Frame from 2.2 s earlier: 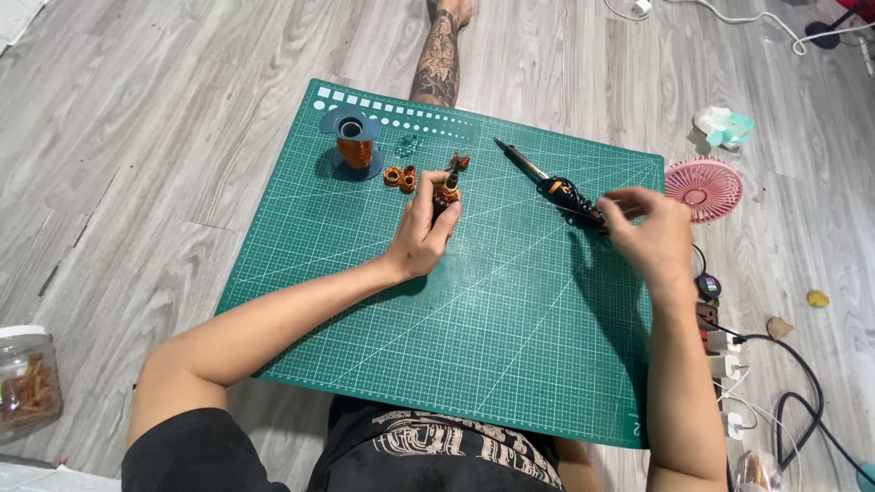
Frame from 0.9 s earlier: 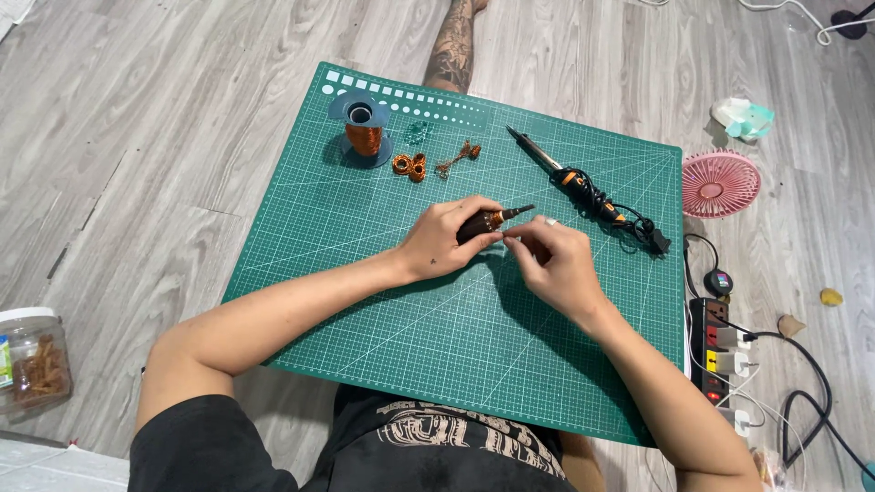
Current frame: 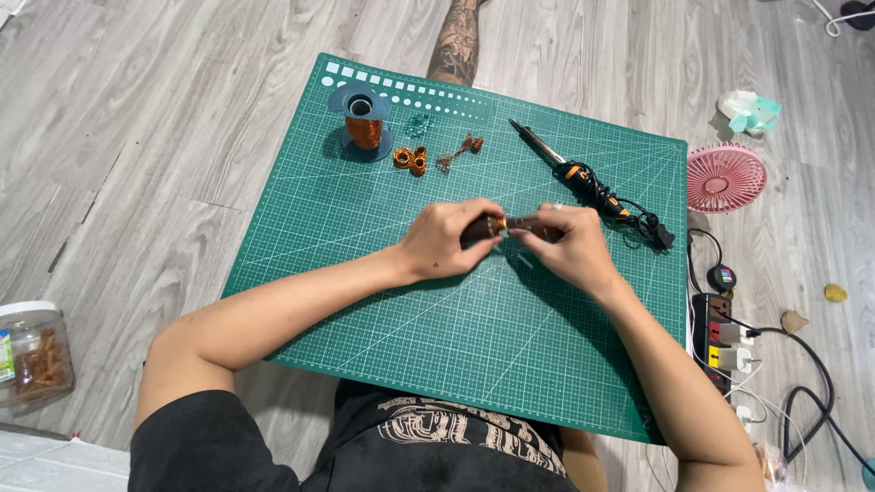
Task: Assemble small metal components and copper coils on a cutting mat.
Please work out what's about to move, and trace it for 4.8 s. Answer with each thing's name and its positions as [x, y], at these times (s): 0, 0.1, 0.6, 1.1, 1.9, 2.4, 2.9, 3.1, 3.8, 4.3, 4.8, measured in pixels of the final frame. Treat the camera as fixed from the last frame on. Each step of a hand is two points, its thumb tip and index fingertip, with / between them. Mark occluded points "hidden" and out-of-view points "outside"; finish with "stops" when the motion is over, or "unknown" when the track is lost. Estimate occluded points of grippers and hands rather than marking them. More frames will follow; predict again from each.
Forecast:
motor armature with copper windings: [480, 228] [474, 219] [488, 244] [473, 217] [476, 225] [485, 243] [488, 250] [483, 237] [477, 226] [485, 254] [476, 228]
left hand: [498, 240]/[502, 215] [494, 230]/[493, 204] [492, 254]/[511, 221] [490, 228]/[489, 202] [488, 234]/[493, 210] [493, 255]/[507, 231] [494, 261]/[513, 233] [497, 250]/[504, 227] [493, 236]/[498, 213] [498, 265]/[511, 243] [496, 240]/[502, 215]
right hand: [516, 233]/[514, 224] [511, 242]/[510, 232] [525, 221]/[527, 214] [509, 247]/[511, 238] [514, 253]/[509, 243] [519, 234]/[517, 223] [529, 221]/[529, 210] [515, 239]/[510, 228] [516, 244]/[514, 234] [522, 231]/[521, 224] [522, 232]/[518, 222]

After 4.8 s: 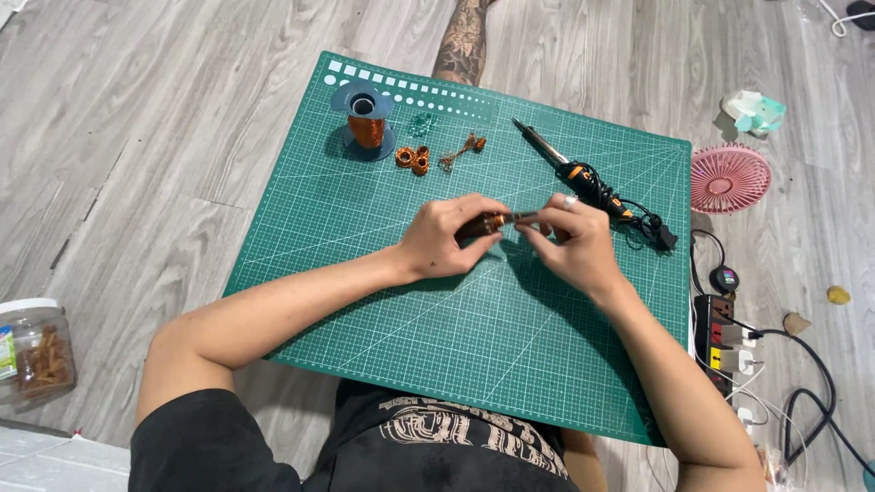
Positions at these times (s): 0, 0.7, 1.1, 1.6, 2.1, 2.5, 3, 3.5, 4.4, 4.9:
motor armature with copper windings: [480, 225] [492, 246] [480, 223] [496, 248] [465, 196] [460, 183] [457, 187] [452, 191] stops
left hand: [499, 238]/[507, 213] [498, 254]/[513, 233] [492, 230]/[499, 209] [502, 258]/[519, 234] [491, 204]/[480, 176] [481, 192]/[488, 178] [466, 173]/[475, 163] [460, 166]/[466, 158] [447, 154]/[451, 157] [447, 154]/[452, 157]
right hand: [525, 230]/[521, 221] [526, 227]/[525, 221] [508, 238]/[508, 230] [526, 235]/[525, 229] [503, 239]/[497, 232] [493, 268]/[489, 258] [481, 283]/[488, 253] [469, 303]/[461, 258] [505, 257]/[507, 240] [515, 249]/[516, 236]

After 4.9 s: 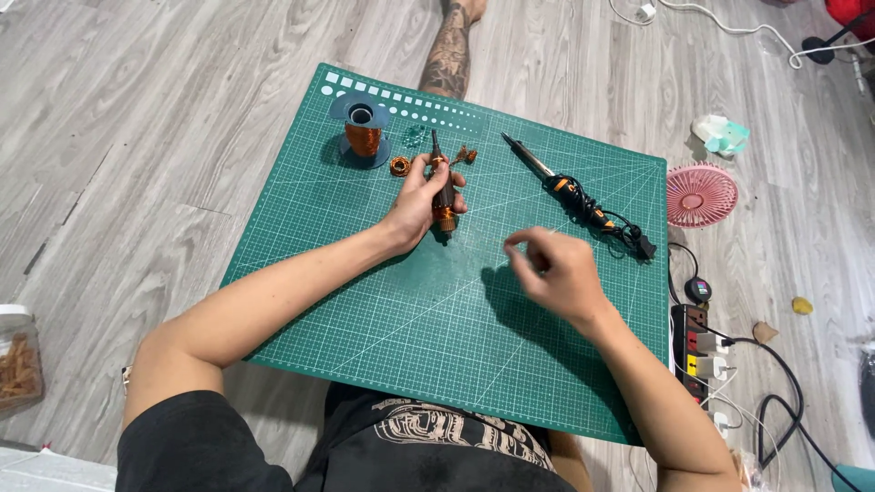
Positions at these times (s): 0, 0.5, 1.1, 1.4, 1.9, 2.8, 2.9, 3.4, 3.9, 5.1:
motor armature with copper windings: [443, 197] [442, 194] [443, 195] [449, 200] [446, 199] [441, 197] [442, 197] [459, 198] [473, 210] [473, 244]
left hand: [442, 164]/[446, 167] [441, 162]/[446, 162] [453, 172]/[451, 164] [468, 186]/[463, 171] [462, 184]/[456, 172] [458, 181]/[449, 169] [460, 183]/[451, 171] [474, 206]/[469, 183] [491, 218]/[490, 192] [484, 259]/[497, 226]
right hand: [507, 255]/[508, 242] [547, 233]/[537, 230] [603, 206]/[617, 207] [575, 214]/[603, 196] [472, 263]/[469, 238] [544, 237]/[536, 235] [550, 232]/[542, 231] [523, 244]/[525, 217] [500, 221]/[519, 175] [517, 229]/[512, 219]

